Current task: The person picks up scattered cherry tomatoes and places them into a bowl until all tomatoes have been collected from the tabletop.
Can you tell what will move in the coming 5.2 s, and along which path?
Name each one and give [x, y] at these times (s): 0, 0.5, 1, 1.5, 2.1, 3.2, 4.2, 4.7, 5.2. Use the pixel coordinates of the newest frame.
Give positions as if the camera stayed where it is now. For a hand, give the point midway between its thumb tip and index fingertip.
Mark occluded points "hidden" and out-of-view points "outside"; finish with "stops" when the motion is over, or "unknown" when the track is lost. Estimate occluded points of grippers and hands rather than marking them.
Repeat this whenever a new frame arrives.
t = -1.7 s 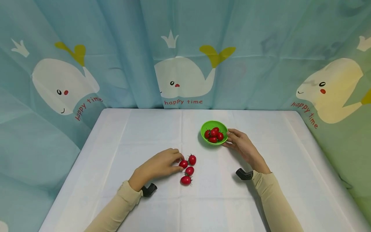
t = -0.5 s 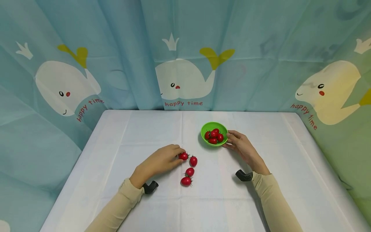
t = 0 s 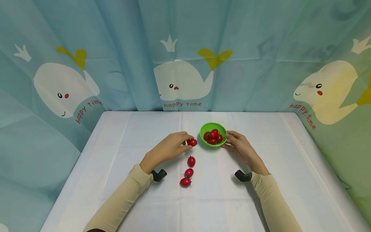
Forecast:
red cherry tomato: [192, 142] [202, 132] [208, 130] stops
red cherry tomato: [191, 162] [191, 162] [191, 162] [191, 162] [191, 162] [191, 162] [192, 160] [194, 150] [202, 137]
left hand: [192, 145] [202, 135] [207, 133] [208, 134] [206, 133] [198, 150] [194, 162] [196, 151] [204, 139]

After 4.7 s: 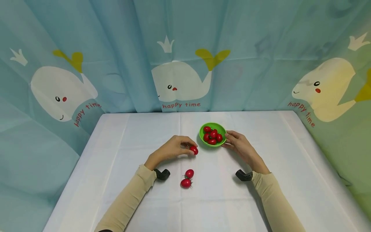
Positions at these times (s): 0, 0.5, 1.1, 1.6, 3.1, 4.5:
red cherry tomato: [194, 150] [201, 138] [206, 136] stops
left hand: [195, 151] [203, 139] [209, 138] [209, 138] [204, 146] [191, 177]

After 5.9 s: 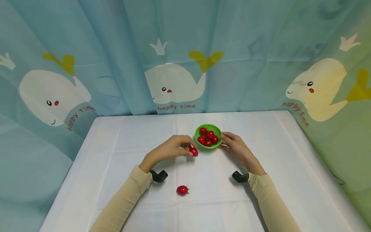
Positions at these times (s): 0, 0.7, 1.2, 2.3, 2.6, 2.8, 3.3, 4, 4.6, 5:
red cherry tomato: [194, 152] [202, 133] stops
red cherry tomato: [182, 190] [182, 190] [182, 190] [182, 190] [182, 190] [182, 190] [182, 190] [183, 190] [190, 168] [201, 151]
left hand: [195, 152] [204, 133] [204, 135] [196, 145] [192, 156] [190, 164] [187, 181] [185, 193] [192, 171] [204, 154]

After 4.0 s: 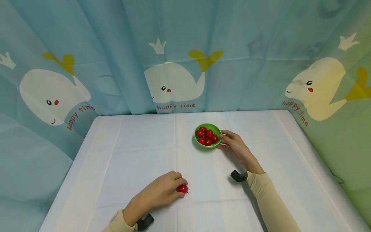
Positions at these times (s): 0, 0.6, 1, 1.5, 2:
red cherry tomato: [182, 189] [189, 167] [200, 150] [209, 139] [211, 138]
left hand: [184, 192] [191, 170] [203, 153] [212, 141] [214, 141]

